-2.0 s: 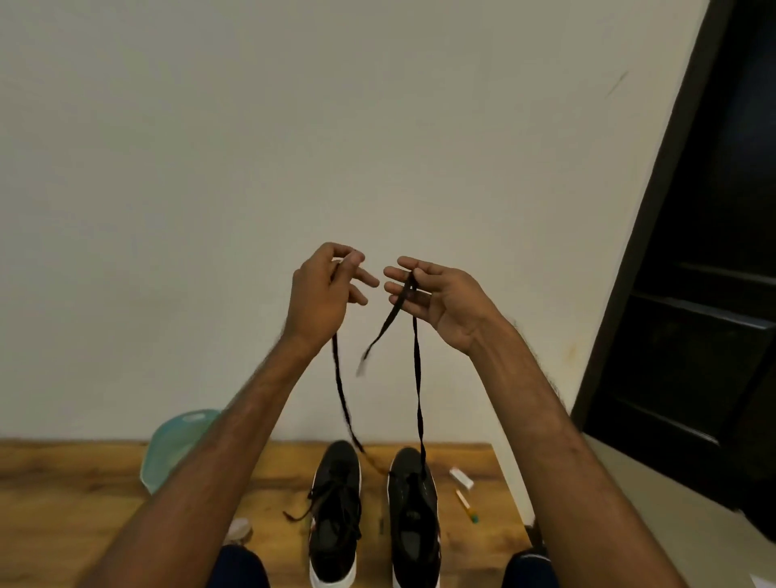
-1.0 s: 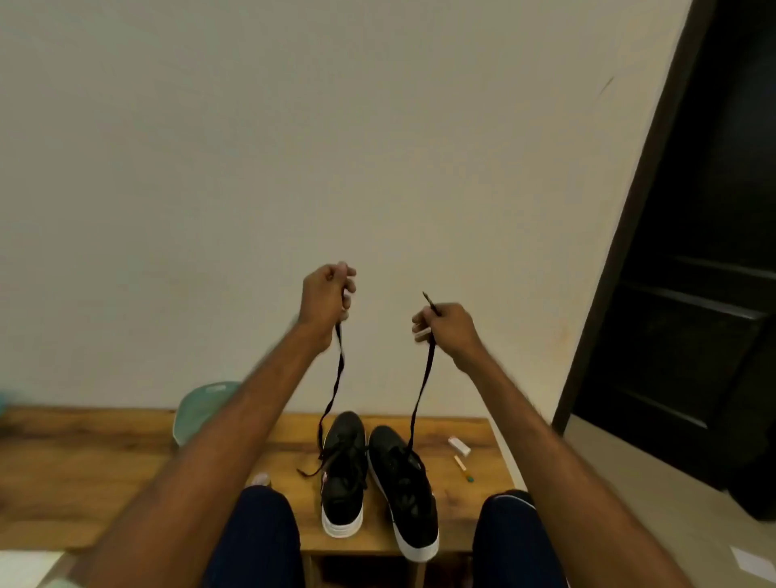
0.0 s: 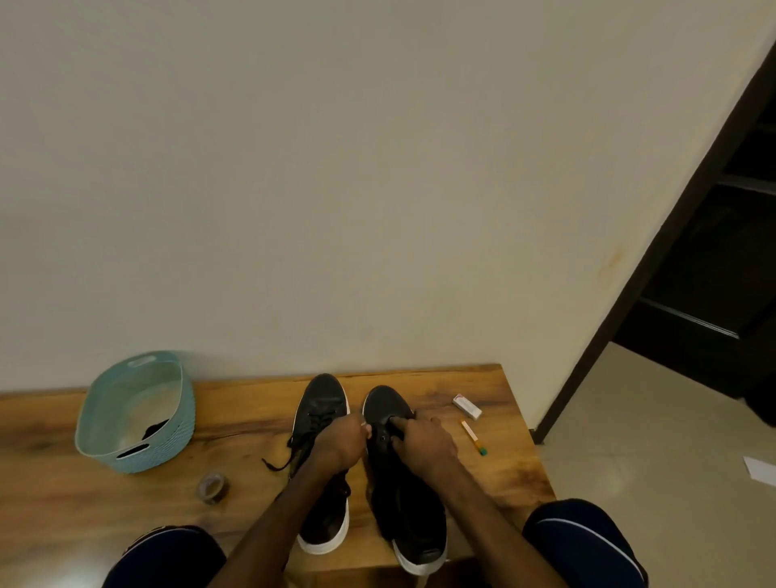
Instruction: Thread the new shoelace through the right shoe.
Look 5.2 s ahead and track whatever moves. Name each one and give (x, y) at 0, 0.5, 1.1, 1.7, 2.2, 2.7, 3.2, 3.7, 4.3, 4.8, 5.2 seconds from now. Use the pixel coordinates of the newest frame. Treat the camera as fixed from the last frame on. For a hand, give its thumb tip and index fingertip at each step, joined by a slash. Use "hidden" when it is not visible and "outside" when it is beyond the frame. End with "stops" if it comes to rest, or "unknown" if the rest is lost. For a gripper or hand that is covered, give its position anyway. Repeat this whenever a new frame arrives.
black shoelace: (383, 430) (387, 424) (413, 263) (397, 272) (490, 404) (438, 467) (439, 471) (434, 453) (408, 301) (422, 253) (442, 279)
black sneaker with white sole: (405, 485) (396, 526) (396, 526) (396, 526) (396, 526) (406, 475) (396, 470) stops
left hand: (365, 423)/(366, 430) (349, 390)/(354, 403) outside outside (197, 133)/(227, 146) (386, 419)/(372, 424) (370, 410)/(366, 416) (365, 380)/(355, 405) outside outside outside
right hand: (394, 432)/(390, 416) (427, 426)/(431, 413) outside outside (487, 201)/(478, 212) (417, 410)/(414, 416) (415, 410)/(411, 414) (422, 386)/(417, 391) (392, 29)/(362, 47) outside outside

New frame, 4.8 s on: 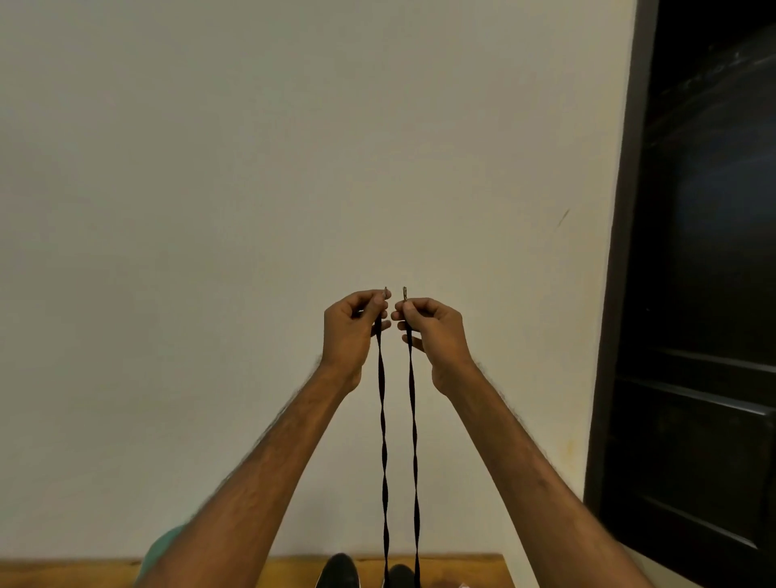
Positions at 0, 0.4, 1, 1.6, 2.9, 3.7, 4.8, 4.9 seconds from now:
black shoelace: (415, 436) (422, 447) outside outside outside outside outside outside
black sneaker with white sole: (401, 578) (401, 578) (401, 578) outside outside outside outside outside
left hand: (380, 298)/(388, 293) (370, 303)/(378, 301) (357, 545)/(353, 557) outside outside outside outside outside
right hand: (406, 304)/(396, 306) (414, 317)/(404, 315) (493, 502)/(487, 519) (457, 515)/(453, 525) outside outside outside outside

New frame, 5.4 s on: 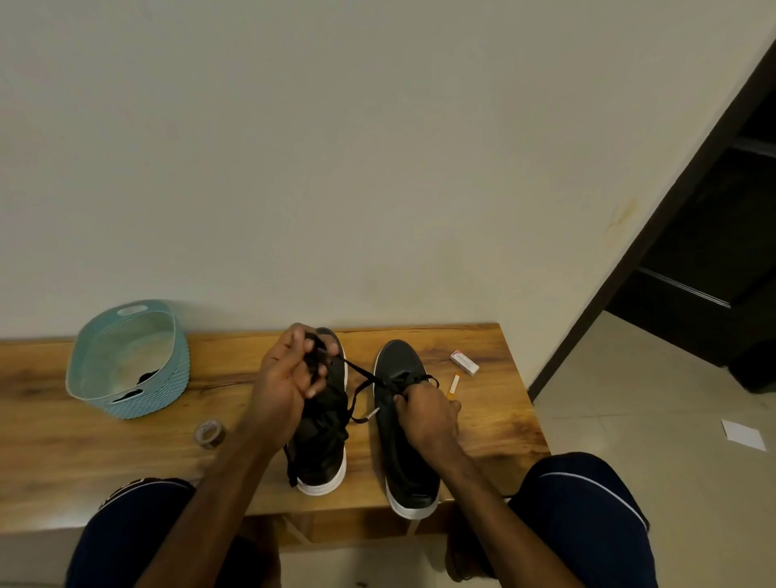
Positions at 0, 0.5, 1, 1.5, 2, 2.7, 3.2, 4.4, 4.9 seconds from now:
black shoelace: (358, 370) (338, 405) (342, 416) (394, 333) (422, 350) (361, 411) (366, 327) (358, 387) (385, 386)
left hand: (305, 336)/(323, 348) (313, 329)/(310, 360) (320, 331)/(324, 364) (350, 344)/(349, 369) (346, 373)/(347, 359) (369, 338)/(372, 339) (342, 356)/(349, 343) (361, 330)/(360, 336) (390, 357)/(394, 358)
right hand: (400, 391)/(403, 402) (398, 375)/(405, 383) (364, 387)/(367, 387) (424, 258)/(411, 273) (420, 287)/(401, 292) (356, 368)/(348, 381) (389, 302)/(387, 304) (417, 351)/(417, 352) (402, 416)/(410, 394)

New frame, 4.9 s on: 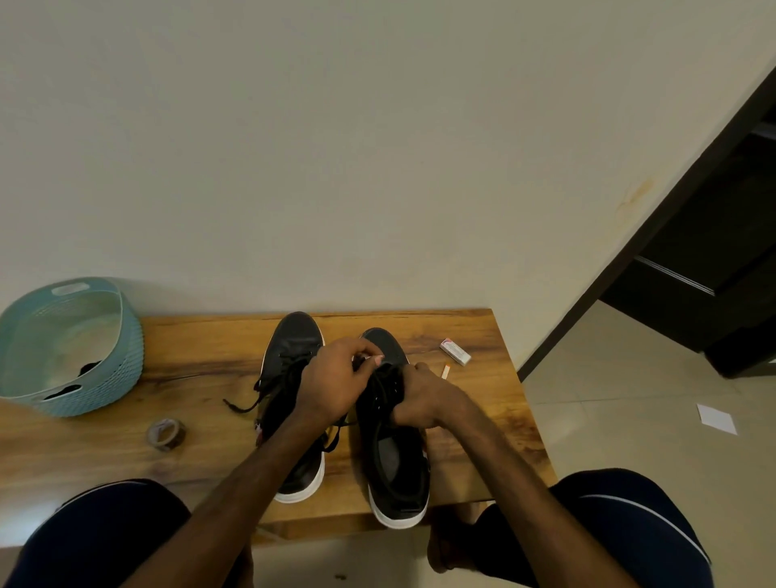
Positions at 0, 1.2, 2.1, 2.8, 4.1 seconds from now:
black shoelace: (370, 382) (407, 379) (406, 376) (404, 381) (420, 381)
left hand: (377, 349)/(381, 349) (402, 377)/(404, 369) (404, 379)/(402, 368) (397, 369)/(397, 366) (383, 394)/(367, 398)
right hand: (389, 415)/(397, 388) (422, 389)/(409, 384) (413, 383)/(405, 378) (414, 377)/(408, 380) (430, 368)/(421, 364)

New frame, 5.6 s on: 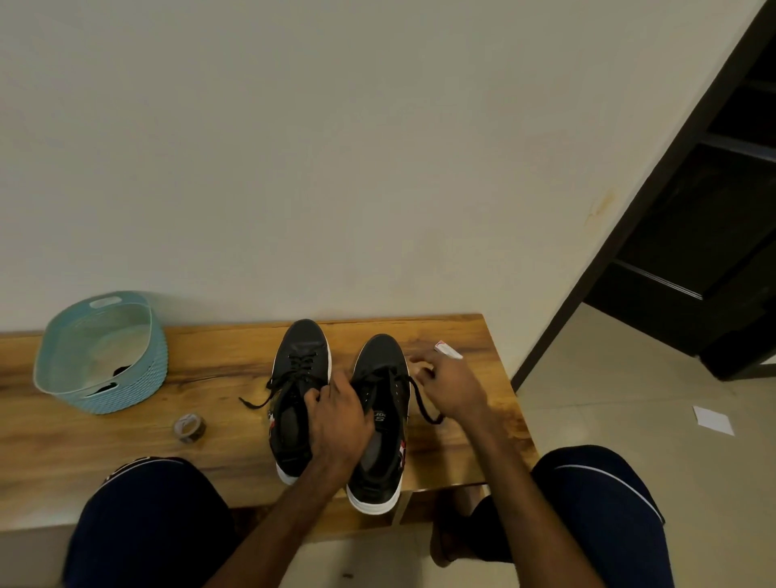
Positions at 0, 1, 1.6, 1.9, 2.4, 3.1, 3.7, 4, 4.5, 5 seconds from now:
black shoelace: (418, 398) (346, 380) (444, 395) (452, 403) (439, 405) (456, 401) (386, 374) (381, 377) (351, 353) (380, 392)
left hand: (373, 401)/(351, 374) (252, 333)/(241, 338) (378, 402)/(374, 400) (408, 398)/(389, 373) (384, 384)/(382, 377) (370, 384)/(375, 384) (375, 379)/(378, 373) (376, 377)/(375, 377) (299, 318)/(301, 317) (379, 384)/(373, 373)
right hand: (415, 370)/(409, 361) (425, 383)/(428, 404) (469, 377)/(465, 357) (464, 346)/(468, 351) (419, 363)/(410, 361) (383, 377)/(386, 372) (386, 381)/(392, 367) (385, 374)/(389, 366) (387, 401)/(400, 371) (397, 394)/(425, 384)

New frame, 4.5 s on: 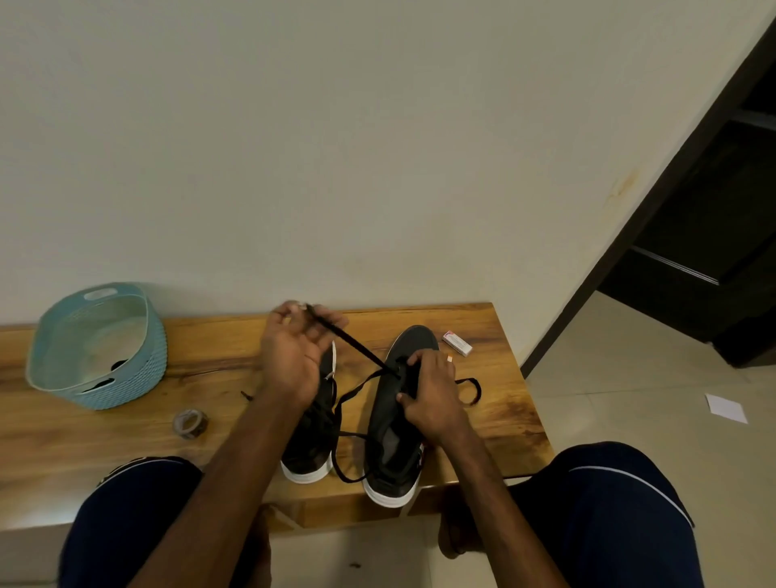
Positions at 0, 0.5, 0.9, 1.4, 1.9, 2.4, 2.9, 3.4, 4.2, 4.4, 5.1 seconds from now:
black shoelace: (358, 347) (388, 386) (363, 351) (358, 401) (349, 384) (356, 377) (399, 303) (386, 349) (420, 379) (421, 382) (425, 383)
left hand: (301, 310)/(303, 309) (386, 378)/(380, 366) (299, 301)/(308, 304) (352, 361)/(345, 381) (299, 356)/(290, 379) (314, 374)/(303, 392) (370, 383)/(366, 398) (383, 317)/(394, 302) (420, 373)/(422, 366) (423, 375)/(424, 368) (425, 377)/(427, 371)
right hand: (395, 396)/(409, 364) (406, 389)/(435, 378) (413, 378)/(433, 380) (408, 342)/(409, 334) (342, 375)/(340, 361) (367, 299)/(367, 301) (430, 236)/(429, 235) (401, 319)/(404, 319) (439, 396)/(426, 389) (440, 399)/(426, 391) (437, 383)/(425, 386)

